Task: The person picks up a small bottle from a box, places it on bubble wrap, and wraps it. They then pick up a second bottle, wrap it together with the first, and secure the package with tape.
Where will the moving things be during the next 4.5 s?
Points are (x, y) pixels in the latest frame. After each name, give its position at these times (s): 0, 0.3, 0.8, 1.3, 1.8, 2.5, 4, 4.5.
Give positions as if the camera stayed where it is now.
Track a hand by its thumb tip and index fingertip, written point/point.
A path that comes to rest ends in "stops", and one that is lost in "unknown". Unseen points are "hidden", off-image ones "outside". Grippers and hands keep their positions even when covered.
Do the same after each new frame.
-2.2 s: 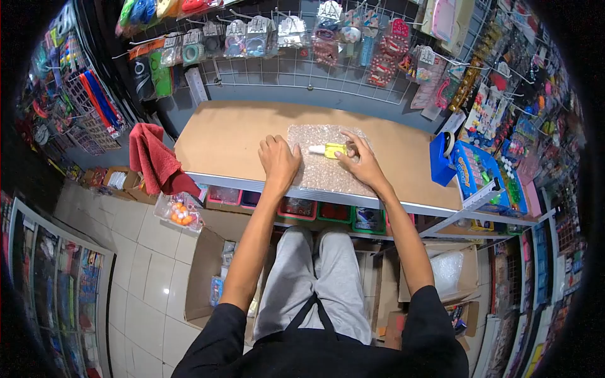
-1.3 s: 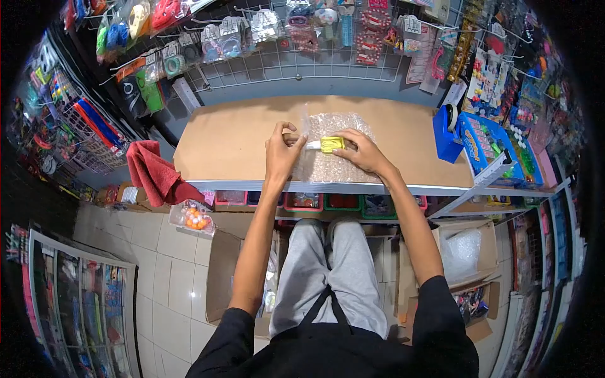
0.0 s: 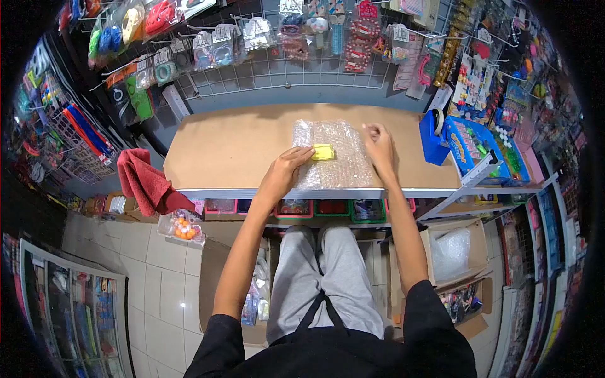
bubble wrap sheet: (331, 154) (331, 154) (320, 154) (313, 154) (314, 154) (313, 154) (311, 142) (310, 142)
left hand: (297, 164)/(313, 149) (299, 165)/(313, 150) (298, 169)/(312, 151) (293, 167)/(305, 137) (297, 169)/(311, 149) (305, 195)/(310, 153) (303, 144)/(293, 147) (298, 145)/(292, 135)
right hand: (357, 129)/(364, 129) (355, 147)/(364, 146) (324, 142)/(330, 122) (321, 155)/(318, 145) (329, 167)/(322, 157) (340, 190)/(331, 176) (328, 140)/(327, 132) (326, 160)/(319, 143)

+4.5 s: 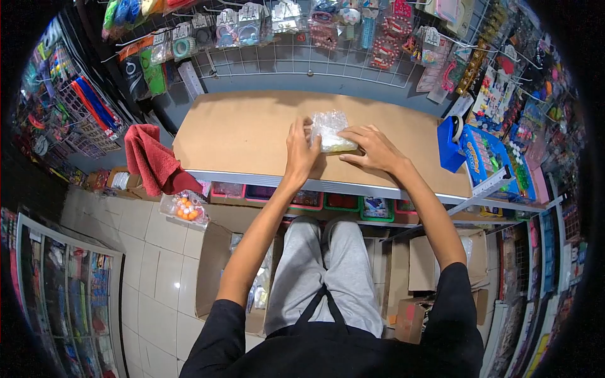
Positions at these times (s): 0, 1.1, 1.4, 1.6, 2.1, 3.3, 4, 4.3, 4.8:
small yellow bottle with white cap: (337, 145) (336, 140) (336, 136) (336, 136) (340, 132) (328, 141) (333, 188) (335, 200) (333, 183)
bubble wrap sheet: (332, 133) (335, 135) (335, 133) (335, 133) (340, 132) (327, 140) (328, 181) (331, 194) (329, 177)
left hand: (319, 135)/(313, 124) (322, 129)/(315, 128) (322, 122)/(314, 123) (318, 122)/(310, 122) (332, 136)/(331, 122) (310, 119)/(317, 135) (324, 156)/(333, 156) (309, 160)/(322, 159) (336, 163)/(334, 157)
right hand: (346, 154)/(341, 135) (348, 143)/(352, 136) (350, 132)/(351, 129) (348, 135)/(347, 125) (347, 144)/(346, 122) (334, 149)/(330, 129) (353, 177)/(332, 187) (355, 189)/(334, 199) (367, 196)/(367, 192)

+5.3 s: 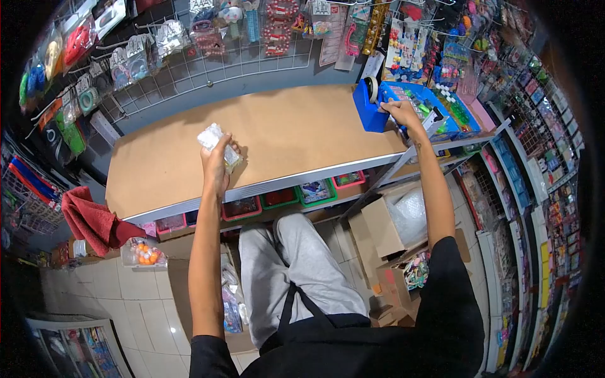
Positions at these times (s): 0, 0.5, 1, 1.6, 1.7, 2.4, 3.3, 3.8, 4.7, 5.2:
bubble wrap sheet: (219, 146) (219, 148) (220, 148) (221, 149) (221, 149) (222, 149) (222, 148) (233, 145) stops
left hand: (230, 135)/(227, 138) (231, 135)/(227, 138) (232, 136)/(229, 138) (231, 136)/(229, 138) (232, 136)/(229, 138) (232, 137)/(229, 138) (233, 138)/(230, 139) (246, 136)/(243, 138) (324, 114)/(328, 95) (366, 119)/(383, 110)
right hand: (381, 102)/(382, 112) (380, 99)/(381, 105) (382, 100)/(382, 105) (386, 122)/(386, 130) (386, 123)/(386, 132) (381, 123)/(382, 129) (379, 117)/(383, 134) (379, 117)/(381, 129) (380, 117)/(383, 132) (380, 117)/(380, 134)

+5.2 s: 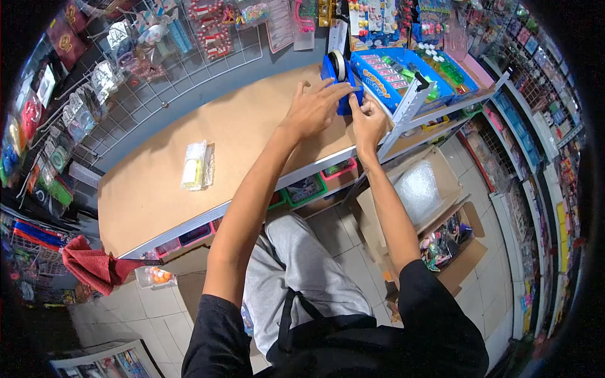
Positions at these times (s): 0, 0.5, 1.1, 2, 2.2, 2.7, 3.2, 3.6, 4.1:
left hand: (333, 103)/(352, 88) (338, 105)/(350, 87) (362, 91)/(363, 98) (356, 76)/(352, 75) (355, 73)/(352, 72) (354, 75)/(352, 73) (352, 77)/(349, 74) (353, 78)/(350, 74) (347, 73)/(345, 70)
right hand: (351, 97)/(357, 116) (358, 100)/(361, 115) (364, 109)/(360, 110) (357, 100)/(358, 93) (360, 97)/(362, 92) (358, 95)/(373, 94) (357, 94)/(372, 95) (357, 94)/(375, 93) (361, 101)/(376, 102)

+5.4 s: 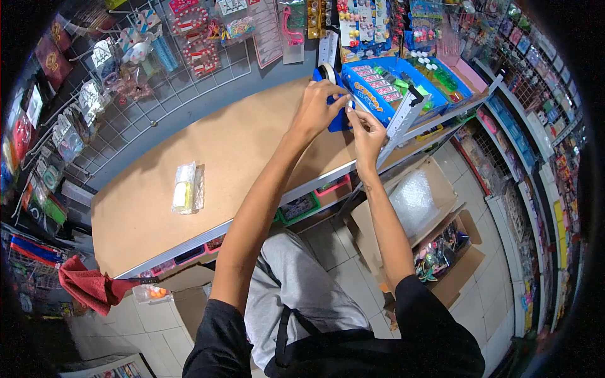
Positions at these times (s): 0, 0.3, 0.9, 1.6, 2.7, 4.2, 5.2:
strip of clear tape: (350, 103) (349, 104) (350, 106) (350, 105) (353, 108) (356, 105) (351, 151)
left hand: (348, 99)/(346, 95) (345, 101)/(344, 96) (344, 102)/(343, 98) (347, 101)/(343, 99) (334, 108)/(332, 105) (316, 127)/(306, 129) (227, 163)/(214, 152)
right hand: (350, 110)/(349, 112) (349, 110)/(348, 119) (349, 110)/(349, 119) (350, 111)/(351, 120) (356, 112)/(354, 121) (358, 108)/(353, 111) (352, 143)/(354, 137)

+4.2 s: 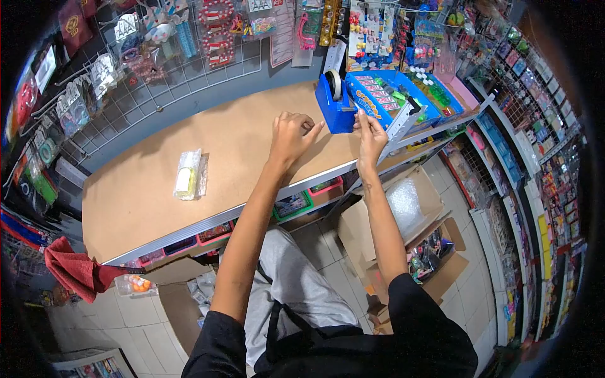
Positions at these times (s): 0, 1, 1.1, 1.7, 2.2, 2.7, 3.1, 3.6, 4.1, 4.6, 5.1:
small yellow bottle with white cap: (189, 178) (189, 178) (189, 178) (200, 177) (195, 199) (211, 247) (218, 256) (216, 258) (226, 259) (221, 279) hidden
bubble wrap sheet: (190, 175) (190, 175) (190, 175) (200, 169) (190, 195) (209, 250) (215, 258) (214, 260) (219, 258) (214, 277) (225, 332)
strip of clear tape: (359, 111) (351, 152) (342, 156) (254, 188) (259, 200) (247, 227) (240, 234) (240, 241) hidden hidden hidden
left hand: (321, 126)/(311, 128) (240, 150)/(228, 138) (195, 160)/(184, 154) (210, 178)/(197, 173) (211, 200)/(197, 173) (232, 248)/(214, 235) (250, 254)/(227, 246) (253, 257)/(230, 247) (206, 260)/(215, 241) (223, 269)/(216, 257) (216, 327)/(214, 328)
right hand: (361, 113)/(355, 116) (353, 144)/(355, 139) (344, 151)/(345, 144) (257, 193)/(254, 176) (268, 205)/(262, 184) (252, 231)/(258, 220) (246, 239)/(256, 227) (240, 244)/(252, 237) (237, 262)/(254, 238) (236, 293)/(233, 274) (251, 305)/(247, 296)

